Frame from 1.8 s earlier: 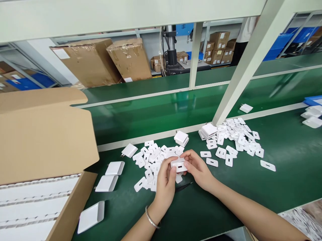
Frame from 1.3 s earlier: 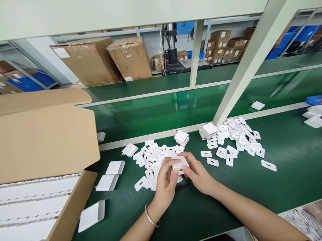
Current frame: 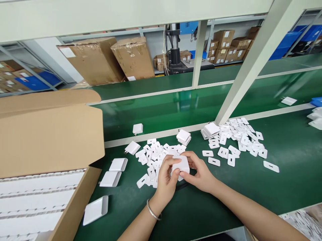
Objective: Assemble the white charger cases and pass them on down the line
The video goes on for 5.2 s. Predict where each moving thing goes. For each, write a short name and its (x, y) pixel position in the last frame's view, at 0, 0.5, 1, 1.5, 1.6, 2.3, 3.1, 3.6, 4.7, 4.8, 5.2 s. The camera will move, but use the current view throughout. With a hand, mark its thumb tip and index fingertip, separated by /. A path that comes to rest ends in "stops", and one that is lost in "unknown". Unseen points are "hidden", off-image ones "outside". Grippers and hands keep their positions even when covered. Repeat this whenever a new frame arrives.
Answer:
white charger case with end cap: (181, 165) (179, 162) (165, 153) outside outside outside hidden hidden hidden hidden hidden
white charger case: (183, 135) (183, 135) (183, 135) (183, 135) (183, 135) (183, 135) (185, 135) (188, 150) (184, 163) stops
white slotted end cap: (207, 153) (207, 153) hidden hidden hidden hidden (200, 153) (197, 148) (183, 163) stops
left hand: (179, 168)/(181, 163) (166, 156)/(176, 149) (169, 157)/(161, 147) outside outside (48, 228)/outside (187, 141)/(186, 133) (179, 148)/(186, 145) (178, 160)/(185, 157) (178, 162)/(184, 157) (181, 164)/(186, 153)
right hand: (179, 172)/(180, 161) (180, 171)/(178, 154) (185, 159)/(186, 139) (190, 151)/(189, 143) (190, 151)/(189, 143) (192, 150)/(193, 141) (203, 153)/(202, 153) (200, 151)/(198, 148) (187, 164)/(179, 154) (188, 160)/(180, 152) (188, 160)/(182, 155)

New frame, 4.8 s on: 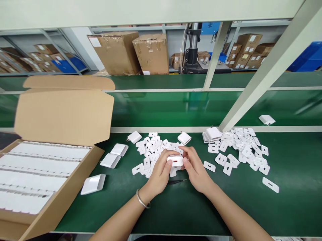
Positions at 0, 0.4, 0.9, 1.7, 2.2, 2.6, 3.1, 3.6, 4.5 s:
white charger case: (175, 161) (176, 160) (178, 163) (176, 162) (176, 161) (175, 162) (175, 163) (176, 158) outside
white slotted end cap: (175, 161) (176, 162) (178, 165) (177, 163) (177, 167) (177, 169) (176, 167) hidden hidden
left hand: (172, 158)/(179, 155) (174, 161)/(181, 152) (176, 163)/(183, 157) (172, 159)/(182, 159) (165, 164)/(182, 160) (171, 166)/(183, 161) (171, 164)/(181, 158) (168, 156)/(174, 146) (14, 216)/(17, 205)
right hand: (182, 158)/(176, 150) (182, 159)/(178, 153) (186, 155)/(178, 156) (181, 159)/(178, 156) (180, 164)/(178, 153) (181, 164)/(177, 154) (179, 162)/(177, 158) (176, 164)/(176, 151) (180, 154)/(184, 144)

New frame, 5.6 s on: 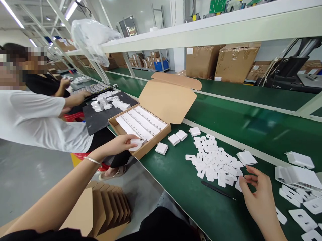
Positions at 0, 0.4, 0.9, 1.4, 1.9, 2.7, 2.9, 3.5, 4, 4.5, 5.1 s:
white charger case: (136, 143) (137, 143) (144, 140) (144, 140) (144, 140) (144, 141) (145, 141) (149, 139) stops
left hand: (138, 144)/(139, 141) (138, 145)/(137, 143) (146, 143)/(145, 138) (142, 146)/(151, 131) (142, 147)/(151, 133) (143, 146)/(151, 133) (142, 145)/(150, 134) (143, 143)/(151, 134) (145, 142)/(153, 136) (149, 141)/(151, 139) (147, 141)/(151, 139)
right hand: (239, 174)/(244, 167) (236, 173)/(241, 167) (238, 173)/(242, 167) (236, 173)/(241, 168) (236, 173)/(240, 169) (235, 172)/(239, 168) stops

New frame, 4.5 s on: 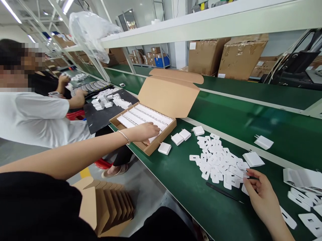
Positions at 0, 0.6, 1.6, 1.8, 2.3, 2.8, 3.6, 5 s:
left hand: (151, 141)/(154, 138) (150, 141)/(154, 139) (148, 141)/(146, 130) (149, 140)/(151, 124) (152, 139)/(155, 123) (142, 143)/(155, 125) (146, 144)/(160, 128) (132, 133)/(143, 117)

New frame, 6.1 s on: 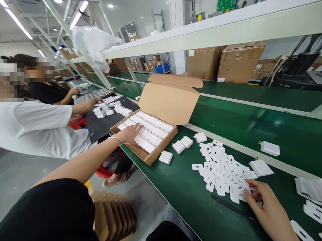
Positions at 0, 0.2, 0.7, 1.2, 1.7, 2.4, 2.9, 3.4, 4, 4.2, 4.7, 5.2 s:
white charger case: (261, 167) (261, 167) (261, 167) (261, 174) (245, 176) (248, 190) (252, 193) (253, 195) (249, 193) (249, 194) (250, 196) (252, 195)
white slotted end cap: hidden hidden hidden hidden (267, 202) (282, 195) (278, 198) (279, 205) (273, 200) (273, 202) (276, 203) (280, 204)
left hand: (138, 145)/(142, 125) (136, 146)/(144, 130) (200, 156)/(205, 148) (266, 179)/(271, 172) (246, 168)/(253, 172) (247, 187)/(254, 186) (251, 190)/(256, 189) (253, 195)/(263, 192) (251, 190)/(259, 192) (248, 188)/(259, 192) (251, 195)/(262, 196) (247, 189)/(259, 191)
right hand: (244, 188)/(244, 182) (247, 190)/(245, 184) (243, 196)/(240, 185) (243, 197)/(240, 185) (249, 194)/(245, 194) (266, 195)/(259, 193) (264, 195)/(257, 189) (266, 195)/(251, 188) (264, 196)/(249, 189) (261, 195)/(248, 188) (263, 196)/(249, 190) (268, 196)/(249, 187)

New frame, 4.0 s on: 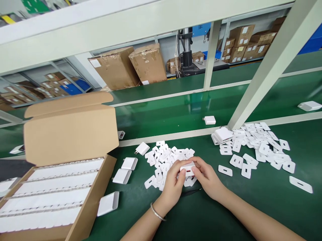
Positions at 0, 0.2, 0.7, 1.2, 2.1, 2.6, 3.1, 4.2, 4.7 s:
white charger case: (188, 169) (188, 169) (188, 170) (190, 168) (184, 159) (166, 155) (173, 160) (187, 171) (188, 171)
white slotted end cap: (188, 171) (188, 172) (189, 172) (192, 170) (191, 165) (202, 162) stops
white slotted end cap: (225, 171) (225, 171) (225, 171) (225, 171) (225, 171) (218, 168) (210, 165) (188, 175) (188, 176)
left hand: (185, 167)/(193, 162) (183, 167)/(192, 162) (186, 171)/(194, 164) (182, 168)/(192, 161) (181, 165)/(182, 157) (159, 153)/(166, 151) (164, 156)/(175, 155) (183, 172)/(189, 164) (185, 174)/(193, 170)
right hand: (192, 165)/(187, 164) (191, 166)/(187, 164) (192, 165)/(187, 166) (194, 162)/(187, 163) (192, 159)/(188, 150) (210, 163)/(208, 162) (211, 168)/(213, 167) (192, 168)/(185, 164) (192, 168)/(185, 165)

